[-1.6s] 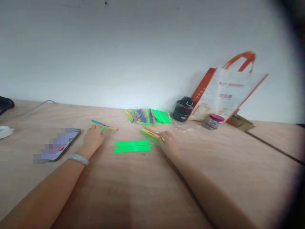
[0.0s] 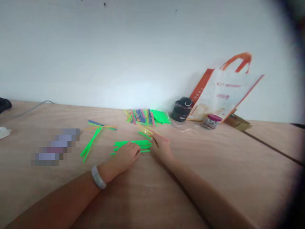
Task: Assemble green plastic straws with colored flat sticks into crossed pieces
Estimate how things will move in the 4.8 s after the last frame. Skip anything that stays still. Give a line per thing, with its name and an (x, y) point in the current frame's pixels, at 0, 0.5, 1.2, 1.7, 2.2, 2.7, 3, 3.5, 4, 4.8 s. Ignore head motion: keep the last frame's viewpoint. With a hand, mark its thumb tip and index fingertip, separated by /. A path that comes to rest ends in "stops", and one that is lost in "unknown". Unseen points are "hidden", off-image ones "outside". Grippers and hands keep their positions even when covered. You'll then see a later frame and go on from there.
yellow-orange flat stick: (150, 133) (145, 139) (141, 142) (100, 124) stops
green plastic straw: (130, 153) (128, 148) (125, 150) (108, 146) (94, 143) (95, 142) (96, 142) (96, 142) (96, 142) hidden
green flat stick: hidden hidden hidden hidden hidden hidden (151, 138) (149, 138) (145, 140) (142, 142)
green plastic straw: hidden hidden hidden (131, 152) (131, 152) (131, 152) (131, 152) (130, 155) (127, 152) (122, 155)
left hand: (140, 152)/(140, 152) (135, 149)/(142, 143) (134, 149)/(140, 145) (108, 130)/(110, 125) (99, 131)/(99, 128) (107, 129)/(105, 125) (136, 151)/(138, 148) (141, 155)/(145, 153) (138, 148)/(143, 144) (134, 149)/(141, 145)
right hand: (153, 139)/(148, 136) (147, 142)/(141, 141) (144, 147)/(138, 143) (147, 141)/(144, 135) (154, 137)/(151, 133) (155, 140)/(154, 140) (155, 140)/(155, 141) (152, 141)/(149, 139) (148, 145)/(142, 145) (144, 146)/(140, 150)

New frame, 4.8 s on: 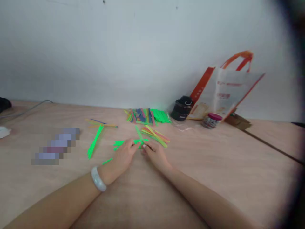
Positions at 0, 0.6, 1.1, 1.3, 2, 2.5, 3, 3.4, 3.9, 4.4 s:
green flat stick: (142, 141) (141, 141) (118, 125) (103, 122) (102, 124) (102, 125) hidden hidden hidden hidden
green plastic straw: (122, 154) (122, 154) hidden hidden hidden (91, 142) hidden hidden hidden hidden
yellow flat stick: hidden hidden hidden hidden hidden (154, 135) (150, 134) (145, 139) (142, 141) (141, 142)
left hand: (134, 148)/(141, 144) (134, 149)/(140, 145) (119, 135)/(122, 131) (104, 129)/(104, 126) (100, 131)/(99, 127) (140, 155)/(142, 148) (141, 153)/(141, 153) (137, 153)/(140, 151) (138, 148)/(139, 147) (137, 147)/(139, 147)
right hand: (144, 146)/(140, 149) (144, 148)/(138, 147) (146, 142)/(142, 137) (152, 137)/(148, 134) (158, 138)/(157, 136) (159, 138)/(158, 138) (154, 138)/(149, 133) (149, 143)/(143, 139) (147, 145)/(141, 145) (144, 147)/(139, 146)

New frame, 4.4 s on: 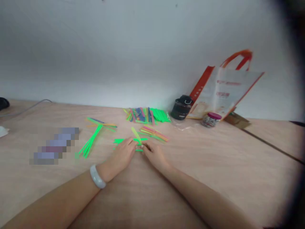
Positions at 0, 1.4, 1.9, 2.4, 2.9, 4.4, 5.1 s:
yellow flat stick: (140, 141) (107, 123) (102, 124) (103, 125) (103, 125) (103, 125) hidden
green plastic straw: (122, 153) hidden (88, 140) (89, 139) (89, 139) (89, 139) hidden
green flat stick: hidden (150, 136) (150, 136) (148, 136) (146, 136) (132, 132) (102, 125)
left hand: (136, 146)/(138, 146) (107, 129)/(107, 127) (112, 131)/(111, 129) (142, 154)/(141, 152) (138, 147)/(143, 143) (128, 141)/(132, 139) (103, 129)/(102, 126)
right hand: (143, 146)/(138, 145) (147, 139)/(143, 136) (158, 133)/(155, 133) (154, 136)/(152, 137) (150, 138)/(145, 138) (144, 142)/(140, 138) (152, 136)/(148, 135)

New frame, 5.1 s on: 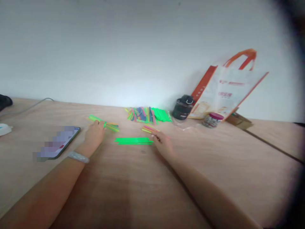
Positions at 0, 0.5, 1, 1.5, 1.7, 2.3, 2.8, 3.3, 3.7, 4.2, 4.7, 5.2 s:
orange flat stick: hidden hidden (156, 132) (156, 133) (156, 133) (157, 134) (155, 134) (146, 136) (144, 139) (143, 141) (110, 119) (105, 123)
green plastic straw: hidden hidden hidden hidden hidden (136, 150) (134, 145) (128, 147) (123, 150) (122, 151) (92, 139) hidden
left hand: (105, 128)/(104, 125) (136, 145)/(138, 138) (137, 147)/(139, 144) (137, 148)/(139, 147) (137, 148)/(138, 148) (142, 153)/(142, 149) (140, 145)/(145, 140) (139, 143)/(143, 140) (138, 143)/(141, 141) (137, 143)/(140, 143) (114, 127)/(113, 126) (107, 126)/(105, 124)
right hand: (153, 135)/(149, 134) (156, 136)/(154, 134) (159, 135)/(156, 133) (159, 136)/(158, 136) (159, 136)/(158, 137) (159, 135)/(156, 135) (152, 135)/(150, 138) (147, 138)/(144, 141) (146, 143)/(139, 138) (145, 145)/(137, 140) (146, 139)/(143, 135) (151, 136)/(148, 134)

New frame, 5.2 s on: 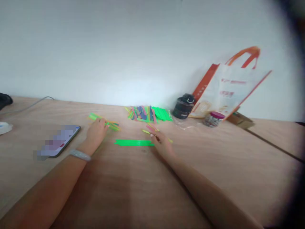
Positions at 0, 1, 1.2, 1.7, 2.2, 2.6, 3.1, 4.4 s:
orange flat stick: (106, 122) (111, 125) stops
green plastic straw: hidden hidden hidden hidden hidden hidden (139, 149) (132, 144)
left hand: (107, 125)/(106, 123) (109, 127)/(107, 125) (109, 127)/(108, 125) (112, 129)/(111, 127) (124, 134)/(123, 132) (137, 147)/(139, 143) (140, 151)/(140, 148) (141, 142)/(147, 137)
right hand: (152, 135)/(149, 133) (158, 137)/(158, 138) (158, 137)/(158, 137) (161, 136)/(159, 137) (162, 136)/(161, 136) (163, 134)/(162, 134) (162, 132)/(160, 132) (155, 134)/(151, 132)

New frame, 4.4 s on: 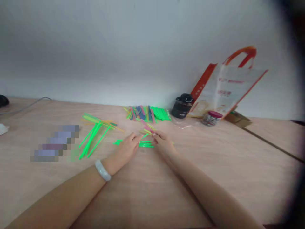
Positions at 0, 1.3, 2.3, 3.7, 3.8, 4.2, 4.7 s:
pink flat stick: (154, 134) (142, 137) (109, 125) stops
green plastic straw: (131, 144) (123, 149) hidden (99, 142) stops
left hand: (139, 142)/(145, 137) (137, 142)/(142, 140) (107, 125)/(106, 124) (139, 149)/(139, 148) (139, 149)/(139, 147) (139, 145)/(139, 145) (138, 145)/(140, 144)
right hand: (153, 133)/(149, 132) (145, 142)/(138, 138) (149, 136)/(145, 133) (159, 137)/(158, 137) (159, 137)/(158, 138) (161, 136)/(159, 138) (161, 135)/(159, 135)

